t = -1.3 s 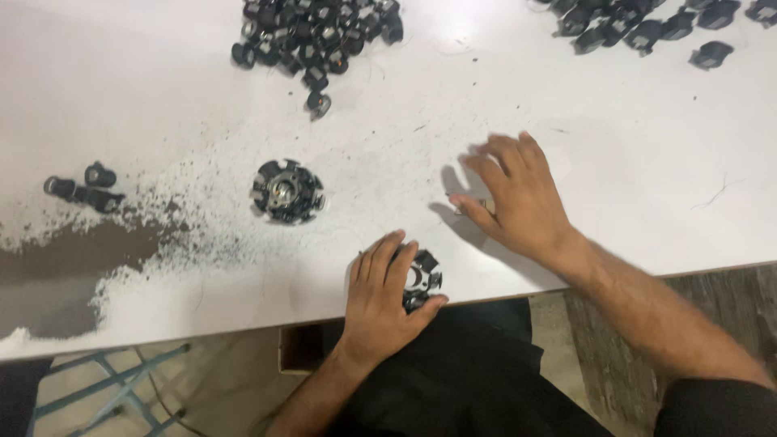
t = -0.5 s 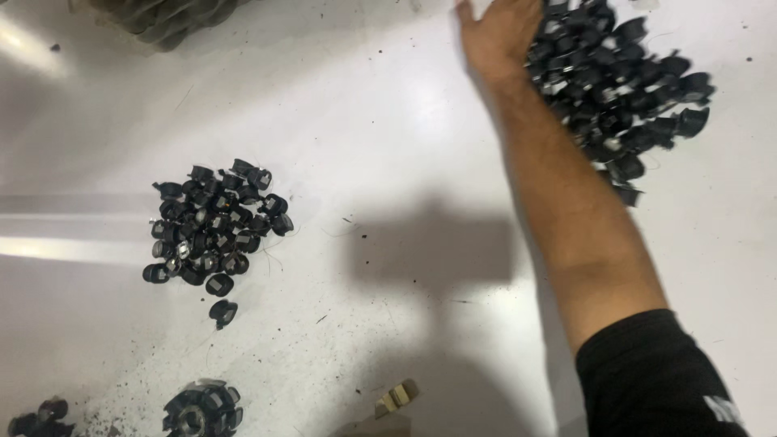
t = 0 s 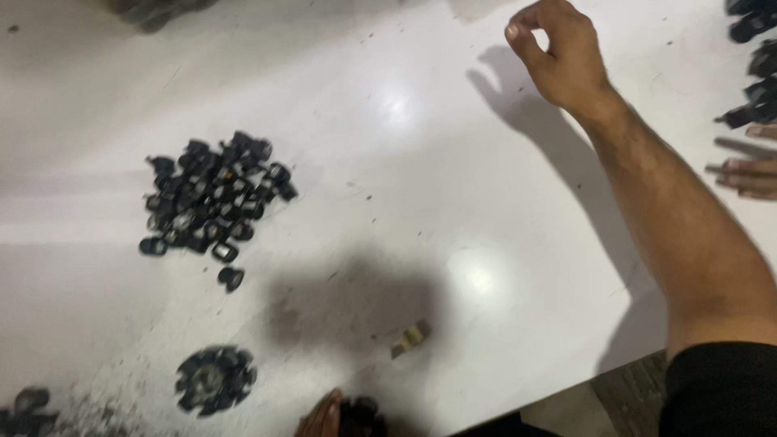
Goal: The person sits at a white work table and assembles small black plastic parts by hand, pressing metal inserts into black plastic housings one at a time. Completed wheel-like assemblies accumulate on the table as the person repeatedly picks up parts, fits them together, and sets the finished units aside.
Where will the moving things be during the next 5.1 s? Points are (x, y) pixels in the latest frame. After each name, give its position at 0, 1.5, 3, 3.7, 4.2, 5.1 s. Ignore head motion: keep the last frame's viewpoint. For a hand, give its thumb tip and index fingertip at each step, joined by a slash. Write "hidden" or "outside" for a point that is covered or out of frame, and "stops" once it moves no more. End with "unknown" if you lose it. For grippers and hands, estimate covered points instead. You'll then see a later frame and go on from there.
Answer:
black stator ring with metal hub: (359, 419) (353, 430) (361, 427) (413, 343) (430, 319) (434, 319)
black stator ring with metal hub: (215, 379) (215, 379) (215, 379) (213, 371) outside (347, 423)
small blade with taped grip: (410, 339) (383, 424) outside (430, 340) (440, 315) (378, 427)
left hand: (381, 400)/(337, 370) (343, 426)/(338, 410) (342, 436)/(336, 429) (251, 359)/(157, 354) outside/(340, 386) (347, 427)/(341, 418)
right hand: (517, 25)/(516, 23) (373, 427)/(373, 420) outside (427, 345)/(422, 341) (439, 325)/(442, 319) (373, 433)/(366, 427)

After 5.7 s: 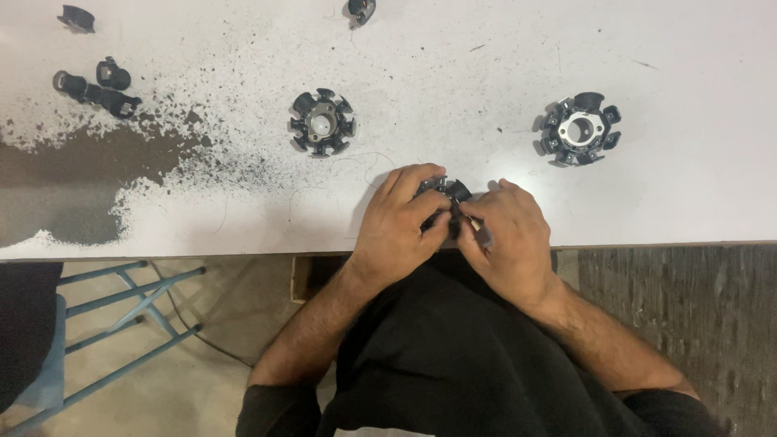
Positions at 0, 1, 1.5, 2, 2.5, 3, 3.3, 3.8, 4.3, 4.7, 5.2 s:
black stator ring with metal hub: (439, 210) (438, 213) (439, 208) (439, 207) (446, 214) (449, 216) (462, 214) (563, 161) (580, 154) stops
black stator ring with metal hub: (321, 123) (321, 123) (321, 123) (321, 123) (321, 123) (321, 123) (321, 123) (381, 152) (419, 199) (407, 206) (414, 204)
small blade with taped grip: (471, 221) (475, 221) (471, 221) (468, 221) (465, 221) (467, 227) (510, 201) (583, 156) (468, 191) (457, 200) (443, 211)
left hand: (444, 218)/(442, 206) (433, 201)/(422, 192) (436, 201)/(430, 191) (427, 199)/(429, 188) (433, 205)/(435, 189) (432, 213)/(434, 202) (435, 222)/(437, 210) (405, 177)/(366, 97) (426, 200)/(414, 190) (388, 223)/(377, 202) (415, 206)/(407, 194)
right hand: (463, 223)/(467, 208) (467, 220)/(472, 209) (468, 212)/(475, 201) (467, 207)/(475, 194) (458, 225)/(464, 212) (459, 228)/(467, 217) (469, 217)/(471, 207) (575, 156)/(586, 153) (469, 201)/(478, 189) (441, 201)/(445, 189) (438, 213)/(440, 201)

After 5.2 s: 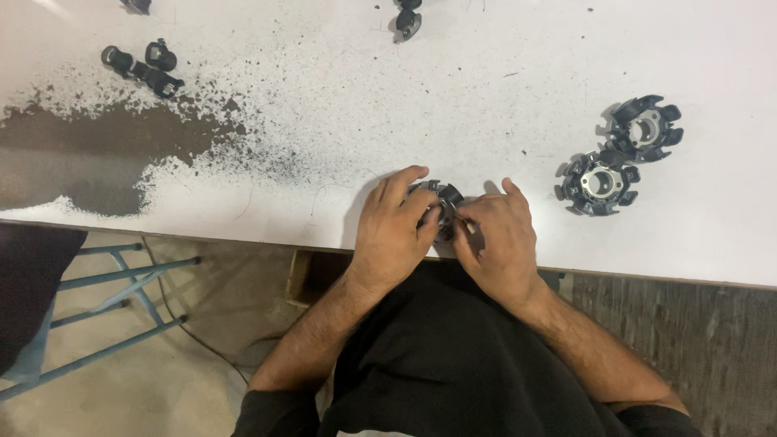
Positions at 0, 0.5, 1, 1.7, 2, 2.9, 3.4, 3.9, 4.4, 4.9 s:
black stator ring with metal hub: (435, 212) (438, 210) (436, 211) (436, 211) (434, 209) (444, 216) (447, 216) (446, 217) (448, 217) (555, 196)
small blade with taped grip: (464, 222) (466, 221) (462, 223) (476, 214) (474, 216) (469, 224) (466, 226) (463, 227) (586, 218) (717, 209)
left hand: (436, 214)/(430, 202) (441, 208)/(433, 203) (438, 210)/(431, 204) (433, 214)/(421, 197) (428, 208)/(422, 195) (428, 207)/(429, 193) (432, 211)/(430, 199) (425, 218)/(427, 201) (429, 223)/(429, 211) (568, 237)/(574, 156)
right hand: (458, 224)/(462, 212) (458, 222)/(463, 210) (456, 224)/(458, 213) (464, 211)/(470, 202) (461, 210)/(467, 199) (459, 226)/(463, 214) (458, 230)/(462, 220) (455, 229)/(458, 218) (456, 221)/(456, 212) (708, 226)/(733, 224)

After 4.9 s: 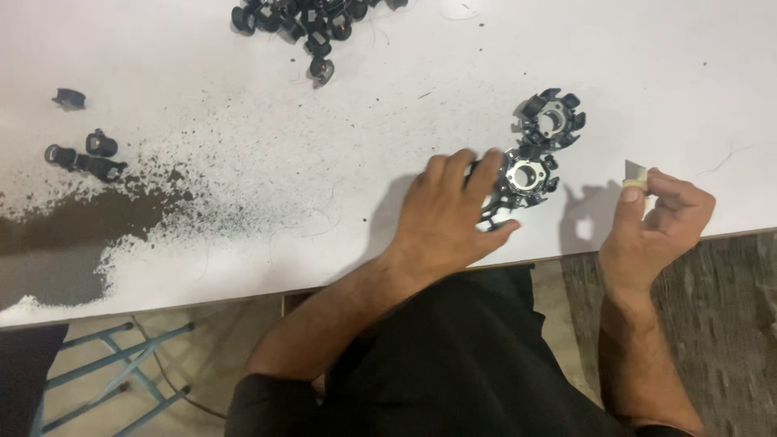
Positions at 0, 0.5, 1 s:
black stator ring with metal hub: (486, 197) (564, 118) hidden
small blade with taped grip: (635, 177) (666, 175) (693, 165)
left hand: (507, 232)/(491, 158) (574, 155)/(586, 76) (460, 227)/(454, 172)
right hand: (631, 194)/(652, 188) (666, 190)/(685, 185) (688, 175)/(691, 160)

